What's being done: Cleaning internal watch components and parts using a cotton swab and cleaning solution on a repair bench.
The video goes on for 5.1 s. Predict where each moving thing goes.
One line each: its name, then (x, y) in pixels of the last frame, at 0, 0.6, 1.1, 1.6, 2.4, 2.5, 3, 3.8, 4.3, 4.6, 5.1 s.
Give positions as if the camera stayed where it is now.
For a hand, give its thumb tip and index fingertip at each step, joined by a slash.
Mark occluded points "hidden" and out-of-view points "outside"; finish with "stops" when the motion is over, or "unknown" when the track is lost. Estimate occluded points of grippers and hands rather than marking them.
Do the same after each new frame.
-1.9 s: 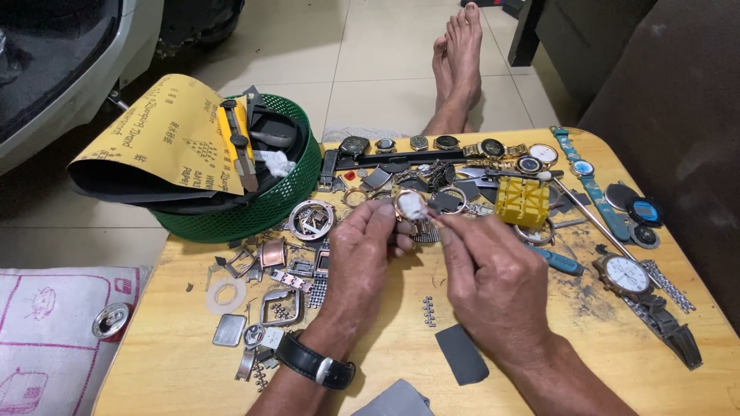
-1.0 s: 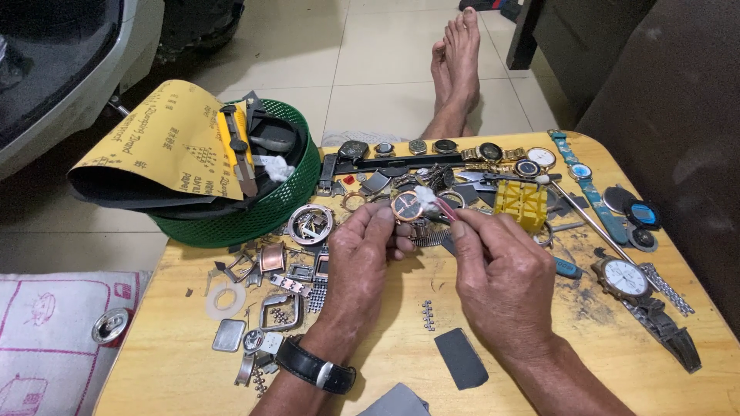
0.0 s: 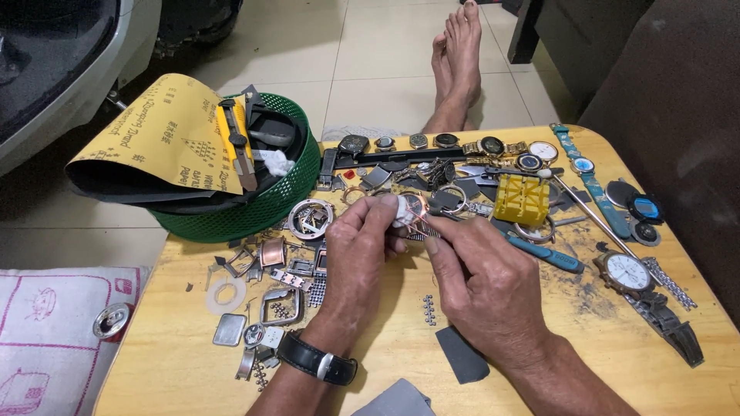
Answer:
round rose-gold watch case: (412, 207) (411, 208) (412, 204) (419, 206) (419, 205) (414, 200) (414, 201) (400, 194) (405, 201) (406, 194) (413, 194)
red-handled tweezers: (427, 226) (431, 219) (432, 212) (430, 207) (446, 203) (430, 210) (423, 221) (430, 209) stops
white cotton wad: (402, 211) (412, 215) (413, 208) (410, 199) (431, 188) (415, 197) (411, 202) (404, 195) (405, 201) (405, 196) (410, 197)
left hand: (390, 202)/(405, 212) (383, 205)/(404, 220) (392, 212)/(411, 207) (402, 220)/(421, 210) (403, 219)/(413, 205) (400, 216)/(409, 202) (397, 203)/(409, 206) (389, 199)/(398, 196) (395, 202)/(400, 204) (393, 203)/(399, 200) (402, 208)/(409, 200)
right hand: (435, 246)/(430, 220) (445, 236)/(437, 219) (444, 230)/(436, 212) (443, 225)/(439, 207) (460, 221)/(455, 204) (447, 230)/(441, 215) (440, 240)/(431, 220) (448, 234)/(446, 208) (441, 237)/(433, 216) (441, 232)/(436, 211) (442, 231)/(433, 212)

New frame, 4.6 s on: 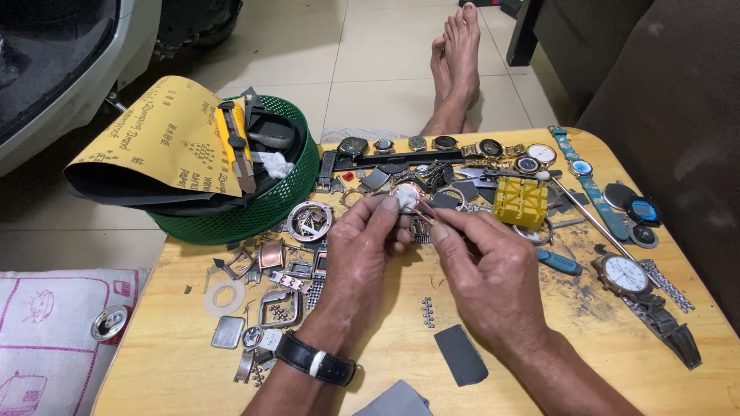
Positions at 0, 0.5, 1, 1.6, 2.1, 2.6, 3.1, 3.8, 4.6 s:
red-handled tweezers: (427, 213) (431, 213) (429, 220) (429, 222) (425, 219) (443, 206) (444, 208) (443, 206) (429, 218)
white cotton wad: (405, 199) (410, 199) (411, 205) (403, 210) (405, 206) (423, 195) (425, 197) (422, 196) (411, 206)
right hand: (440, 235)/(435, 214) (442, 234)/(432, 215) (443, 236)/(435, 219) (445, 240)/(438, 214) (442, 237)/(433, 218) (457, 226)/(452, 211) (459, 229)/(453, 211) (459, 226)/(453, 210) (443, 238)/(436, 218)

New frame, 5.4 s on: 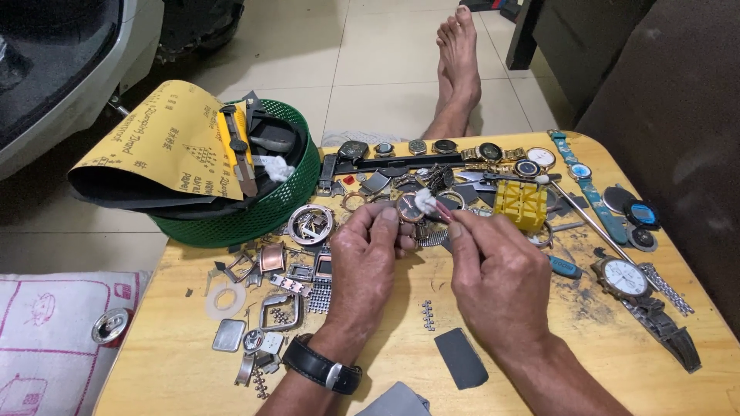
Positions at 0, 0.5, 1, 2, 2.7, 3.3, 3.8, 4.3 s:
round rose-gold watch case: (410, 207) (407, 206) (417, 213) (415, 219) (399, 203) (393, 197) (409, 203) (418, 209)
red-handled tweezers: (444, 211) (431, 219) (440, 214) (429, 224) (440, 218) (431, 222) (454, 207) (453, 209)
white cotton wad: (424, 201) (409, 207) (419, 201) (408, 210) (418, 205) (410, 209) (433, 192) (432, 193)
left hand: (395, 216)/(405, 210) (391, 216)/(402, 208) (401, 222)/(412, 211) (404, 225)/(405, 208) (382, 215)/(382, 191) (377, 208)/(389, 192) (397, 214)/(402, 197) (411, 225)/(411, 208)
right hand: (460, 232)/(456, 215) (446, 239)/(441, 220) (453, 232)/(448, 216) (444, 244)/(437, 223) (453, 237)/(449, 223) (447, 242)/(441, 224) (466, 226)/(463, 211) (465, 226)/(463, 211)

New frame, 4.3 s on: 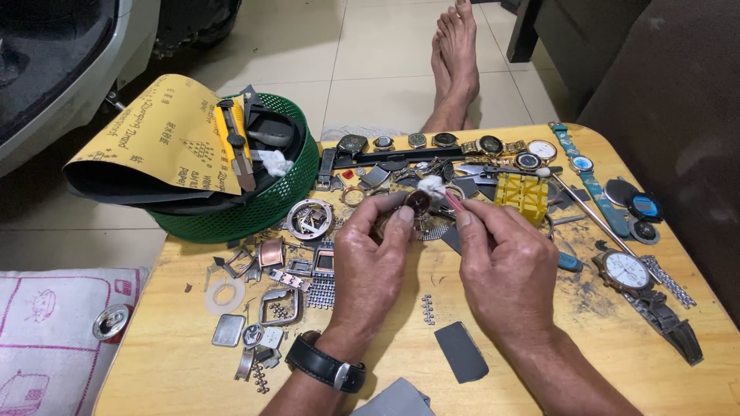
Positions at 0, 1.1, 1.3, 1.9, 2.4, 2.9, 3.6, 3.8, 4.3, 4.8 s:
red-handled tweezers: (453, 201) (427, 224) (429, 212) (429, 214) (428, 218) (432, 210) (436, 212) (443, 203) (435, 206) (445, 210)
white cotton wad: (431, 185) (405, 212) (407, 207) (407, 205) (405, 207) (408, 200) (414, 199) (422, 188) (415, 193) (422, 194)
left hand: (410, 218)/(410, 200) (394, 209)/(406, 205) (393, 211)/(405, 201) (396, 209)/(406, 202) (388, 207)/(409, 207) (399, 210)/(406, 204) (403, 219)/(409, 200) (405, 222)/(411, 202) (407, 220)/(413, 202) (392, 209)/(394, 189)
right hand: (465, 219)/(463, 204) (438, 241)/(428, 220) (447, 231)/(438, 213) (442, 234)/(437, 214) (443, 237)/(436, 218) (445, 230)/(441, 211) (448, 230)/(441, 215) (455, 221)/(452, 205) (449, 226)/(444, 210) (456, 227)/(451, 211)

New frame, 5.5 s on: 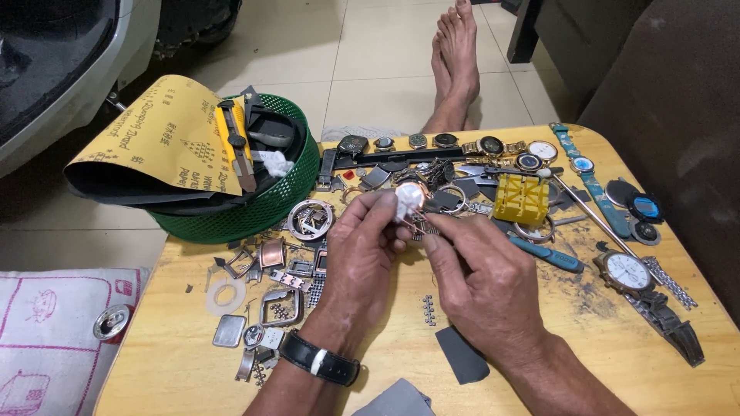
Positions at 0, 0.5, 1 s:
red-handled tweezers: (422, 221) (426, 220) (439, 209)
right hand: (434, 244)/(429, 218) (440, 240)/(434, 212) (456, 230)/(452, 213)

